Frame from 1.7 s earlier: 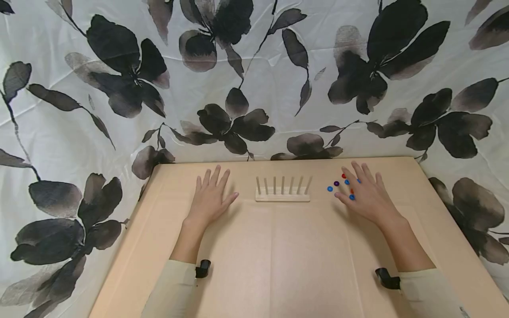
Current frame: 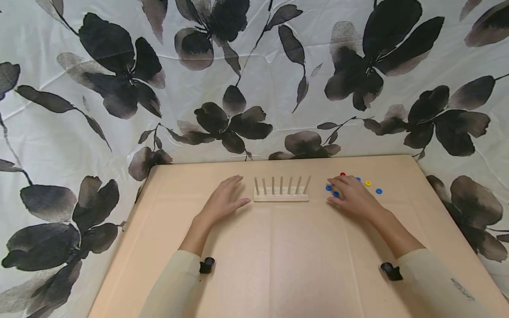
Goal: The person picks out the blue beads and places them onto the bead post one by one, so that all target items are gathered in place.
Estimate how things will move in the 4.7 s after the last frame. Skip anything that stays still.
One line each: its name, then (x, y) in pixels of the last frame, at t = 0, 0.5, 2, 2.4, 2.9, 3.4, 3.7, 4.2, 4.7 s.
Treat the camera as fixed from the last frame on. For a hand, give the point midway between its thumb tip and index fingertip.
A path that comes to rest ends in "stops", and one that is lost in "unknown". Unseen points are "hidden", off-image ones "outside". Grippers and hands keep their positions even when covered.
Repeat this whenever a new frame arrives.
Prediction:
blue bead: (328, 187) (328, 187) (327, 187) (327, 187) (327, 187) (327, 188) (327, 186) (323, 178) (317, 165)
left hand: (244, 189) (252, 190) (257, 193) stops
right hand: (327, 190) (325, 190) (326, 188) (326, 189) (326, 189) (326, 190) (326, 188) (322, 179) (317, 168)

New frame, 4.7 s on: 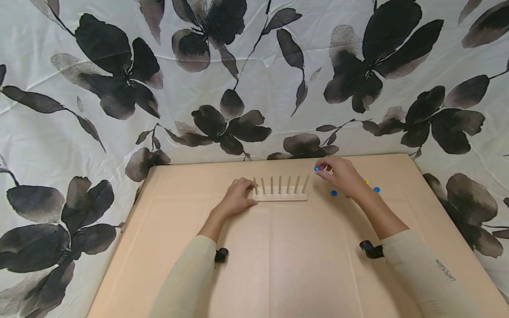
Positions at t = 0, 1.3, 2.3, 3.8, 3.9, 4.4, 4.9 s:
blue bead: (317, 168) (276, 172) (255, 177) (257, 193) stops
right hand: (316, 171) (273, 173) (252, 180) (252, 181) (253, 181) (264, 176) (287, 171)

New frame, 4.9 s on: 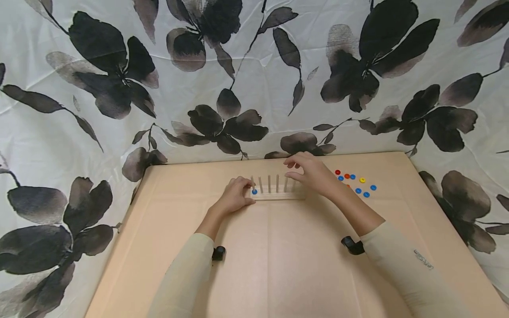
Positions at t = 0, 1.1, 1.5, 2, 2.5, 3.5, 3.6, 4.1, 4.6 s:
blue bead: (331, 192) (331, 192) (331, 192) (331, 192) (332, 191) (328, 181) (326, 179) (314, 166) (299, 162)
right hand: (284, 170) (332, 182) (333, 188) (331, 191) (330, 193) (326, 182) (325, 180) (313, 168) (297, 164)

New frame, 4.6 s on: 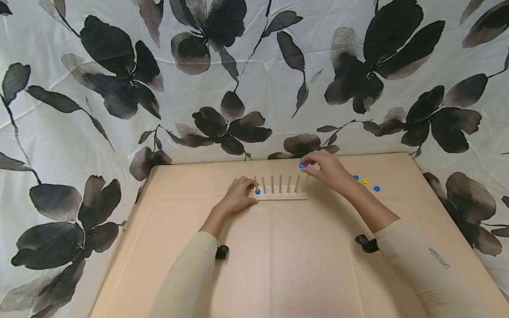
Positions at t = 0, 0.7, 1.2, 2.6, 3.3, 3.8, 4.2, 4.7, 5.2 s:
blue bead: (302, 165) (280, 168) (266, 170) (255, 177) (255, 178) (257, 191) stops
right hand: (300, 167) (278, 170) (264, 173) (252, 180) (254, 179) (253, 180) (261, 176) (288, 169) (329, 168)

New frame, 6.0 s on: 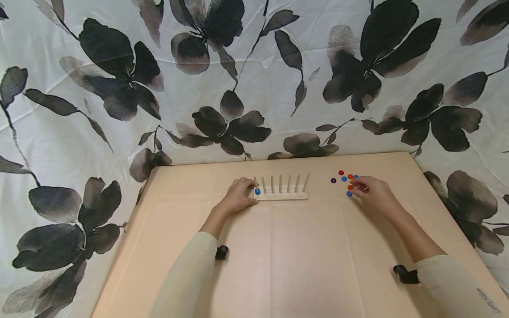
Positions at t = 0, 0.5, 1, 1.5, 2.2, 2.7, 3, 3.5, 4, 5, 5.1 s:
blue bead: (349, 193) (349, 193) (349, 194) (349, 195) (349, 195) (342, 186) (338, 181) (325, 169) (308, 164) (270, 167) (267, 169)
right hand: (351, 189) (349, 195) (348, 196) (348, 197) (349, 197) (343, 188) (337, 182) (324, 171) (306, 165) (268, 169) (265, 170)

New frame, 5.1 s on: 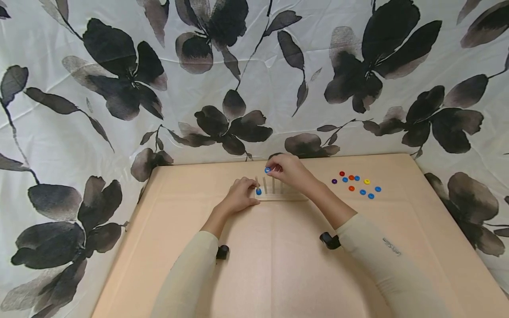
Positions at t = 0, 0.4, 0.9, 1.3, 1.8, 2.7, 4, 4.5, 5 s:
blue bead: (268, 170) (260, 173) (256, 176) (256, 178) (256, 181) (258, 190) stops
right hand: (266, 172) (257, 175) (254, 178) (254, 180) (255, 182) (271, 174) (355, 181) (360, 192) (362, 196)

